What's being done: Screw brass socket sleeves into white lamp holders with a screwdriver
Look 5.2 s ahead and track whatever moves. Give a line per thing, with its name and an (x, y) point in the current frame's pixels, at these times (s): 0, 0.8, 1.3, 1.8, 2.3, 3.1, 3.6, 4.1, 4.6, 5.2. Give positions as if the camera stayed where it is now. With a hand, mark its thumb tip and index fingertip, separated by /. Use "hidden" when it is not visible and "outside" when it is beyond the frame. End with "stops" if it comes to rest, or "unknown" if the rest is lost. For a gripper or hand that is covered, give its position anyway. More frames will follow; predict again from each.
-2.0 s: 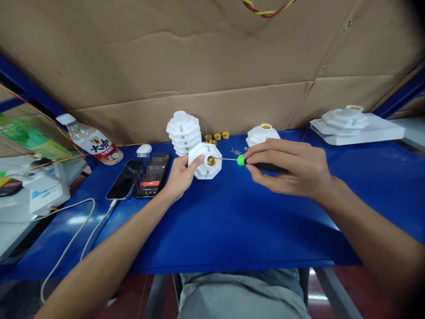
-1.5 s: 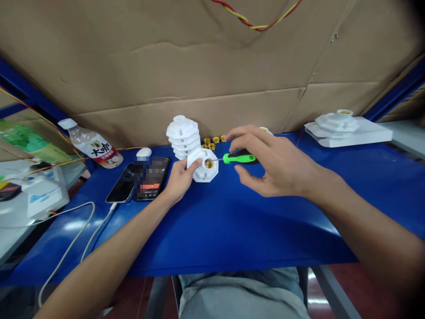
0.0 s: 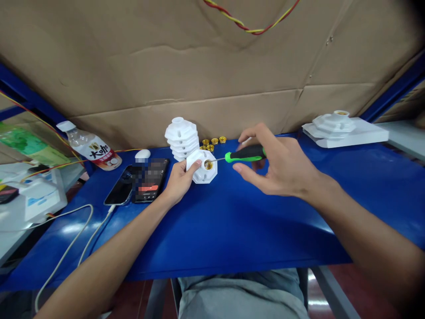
green and black screwdriver: (235, 157) (234, 159) (233, 159) (233, 160) (235, 158) (235, 160) (241, 153) (265, 130) (256, 142) (253, 146)
white lamp holder with brass sleeve: (203, 166) (204, 165) (203, 166) (204, 166) (204, 165) (203, 166) (200, 163) (202, 158) (216, 176) (222, 180)
left hand: (202, 161)/(204, 163) (203, 162)/(204, 166) (203, 161)/(204, 163) (203, 163)/(206, 161) (203, 163)/(206, 160) (204, 162)/(206, 161) (206, 162)/(205, 163) (201, 156)/(204, 150) (216, 174)/(214, 168) (219, 181)/(213, 178)
right hand: (236, 163)/(238, 144) (235, 160)/(238, 145) (236, 165)/(232, 153) (237, 162)/(234, 158) (236, 158)/(239, 157) (239, 161)/(235, 161) (235, 148)/(239, 152) (264, 127)/(268, 130) (257, 140)/(259, 138) (253, 145)/(254, 144)

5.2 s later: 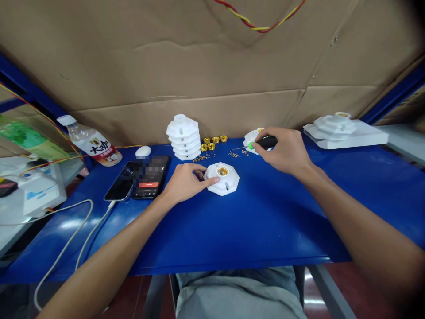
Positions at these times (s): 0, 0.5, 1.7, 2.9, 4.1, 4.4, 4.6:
green and black screwdriver: (254, 145) (247, 145) (240, 154) (232, 159) stops
white lamp holder with brass sleeve: (222, 178) (221, 178) (221, 178) (221, 178) (215, 166) stops
left hand: (220, 180)/(214, 177) (209, 166)/(205, 163) (202, 163)/(205, 161) (199, 169)/(200, 169) (216, 167)/(217, 164) stops
right hand: (254, 144)/(255, 143) (248, 145)/(252, 142) (240, 155)/(243, 150) (229, 167)/(231, 166) (222, 170)/(223, 167) stops

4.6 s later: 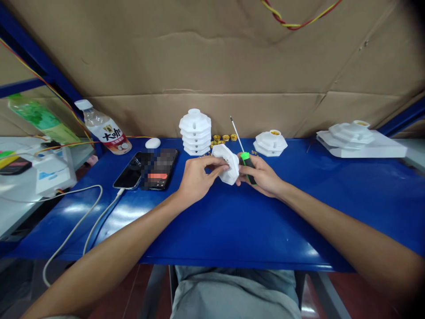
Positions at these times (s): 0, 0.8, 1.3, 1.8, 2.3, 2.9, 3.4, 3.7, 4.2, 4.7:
green and black screwdriver: (244, 155) (245, 156) (245, 155) (242, 158) (288, 123) (270, 159) (261, 163) (258, 164) (252, 165) (254, 167)
white lamp holder with brass sleeve: (227, 164) (226, 164) (226, 157) (221, 158) (220, 154) stops
left hand: (228, 166)/(229, 165) (225, 165)/(228, 166) (223, 157)/(229, 167) (225, 165)/(224, 163) (220, 160)/(222, 157) stops
right hand: (233, 168)/(234, 166) (233, 166)/(233, 167) (236, 161)/(237, 163) (237, 164)/(235, 162) (298, 126)/(309, 115) (277, 164)/(283, 161) (268, 167)/(269, 169) (263, 171)/(262, 171) (257, 174)/(255, 167) (255, 171)/(262, 164)

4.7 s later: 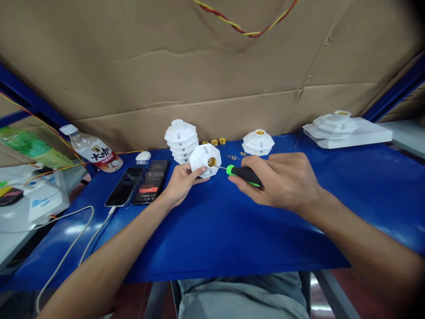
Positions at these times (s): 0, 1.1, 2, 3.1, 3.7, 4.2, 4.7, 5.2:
right hand: (236, 175)/(242, 167) (238, 173)/(238, 168) (238, 173)/(238, 168) (234, 173)/(240, 171) (233, 175)/(240, 170) (238, 173)/(238, 166) (238, 173)/(237, 164) (236, 176)/(233, 166)

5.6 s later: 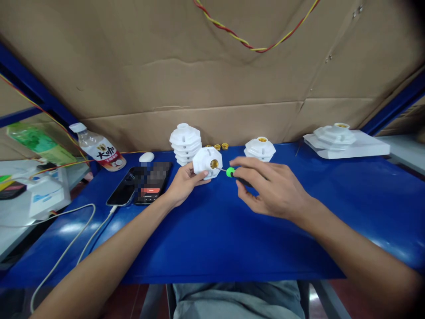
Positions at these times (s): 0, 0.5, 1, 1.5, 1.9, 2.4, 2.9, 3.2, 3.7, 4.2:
green and black screwdriver: (232, 173) (232, 177) (233, 172) (232, 173) (238, 175) (236, 177) (234, 178) (235, 176) (253, 145) (230, 188)
white lamp holder with brass sleeve: (208, 163) (207, 161) (207, 162) (206, 162) (207, 163) (208, 163) (207, 162) (205, 161) (209, 171) (216, 190)
left hand: (210, 172)/(210, 161) (210, 171)/(210, 162) (209, 171)/(210, 162) (211, 171)/(209, 163) (212, 169)/(209, 162) (212, 171)/(210, 166) (212, 170)/(209, 165) (210, 171)/(207, 163) (207, 171)/(210, 167) (217, 174)/(218, 184)
right hand: (240, 181)/(234, 175) (234, 181)/(235, 178) (239, 179)/(234, 173) (242, 179)/(234, 178) (236, 173)/(244, 173) (240, 177)/(240, 179) (248, 176)/(239, 176) (239, 179)/(238, 175) (259, 156)/(252, 148) (225, 196)/(215, 182)

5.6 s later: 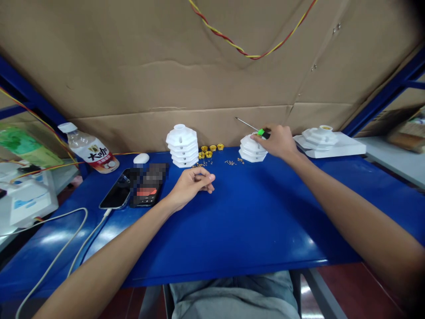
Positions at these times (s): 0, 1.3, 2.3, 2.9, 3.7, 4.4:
green and black screwdriver: (260, 133) (267, 139) (226, 144) (220, 145) (234, 173) (246, 158)
white octagonal lamp holder: (181, 135) (181, 135) (183, 134) (184, 127) (223, 187) (226, 189)
brass socket sleeve: (220, 146) (220, 146) (220, 146) (221, 157) (223, 175) (224, 180)
left hand: (215, 176)/(211, 180) (213, 173)/(211, 177) (182, 131)/(175, 124) (186, 121)/(175, 118) (229, 184)/(223, 175) (228, 187)/(225, 178)
right hand: (252, 136)/(259, 134) (263, 141)/(262, 133) (224, 148)/(224, 151) (221, 150)/(220, 150) (222, 180)/(221, 173) (235, 164)/(234, 160)

